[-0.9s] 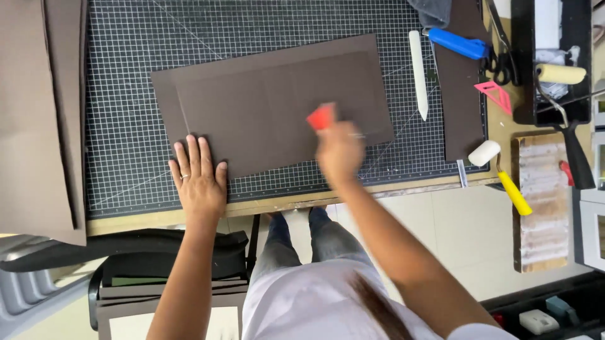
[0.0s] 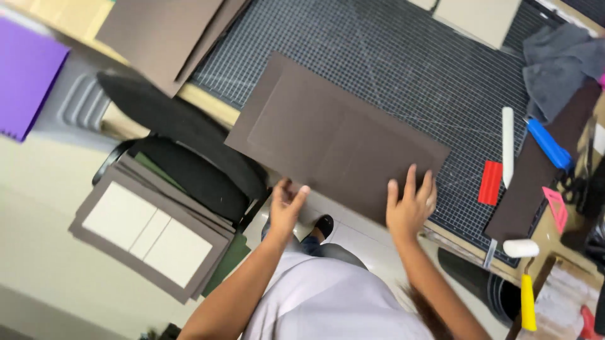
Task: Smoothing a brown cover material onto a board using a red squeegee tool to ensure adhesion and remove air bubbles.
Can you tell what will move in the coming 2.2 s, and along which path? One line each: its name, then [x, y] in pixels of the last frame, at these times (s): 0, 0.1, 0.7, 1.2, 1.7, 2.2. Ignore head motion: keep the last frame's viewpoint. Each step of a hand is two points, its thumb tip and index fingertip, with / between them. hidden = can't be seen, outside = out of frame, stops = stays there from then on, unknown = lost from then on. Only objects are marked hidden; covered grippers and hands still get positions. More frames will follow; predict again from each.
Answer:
brown covered board: [336, 138] [324, 161] [171, 209] [145, 214] stops
large brown cover sheet: [161, 33] [161, 33] [161, 33] [161, 33] outside [223, 17]
left hand: [307, 189]/[289, 179] [319, 191]/[309, 183] [158, 259]/[146, 239] [124, 180]/[110, 175] [202, 43]/[184, 24] [199, 75]/[210, 72]
right hand: [392, 183]/[412, 167] [384, 217]/[400, 202] [411, 220]/[420, 203] [407, 211]/[416, 194] [409, 204]/[414, 208] [386, 170]/[399, 156]

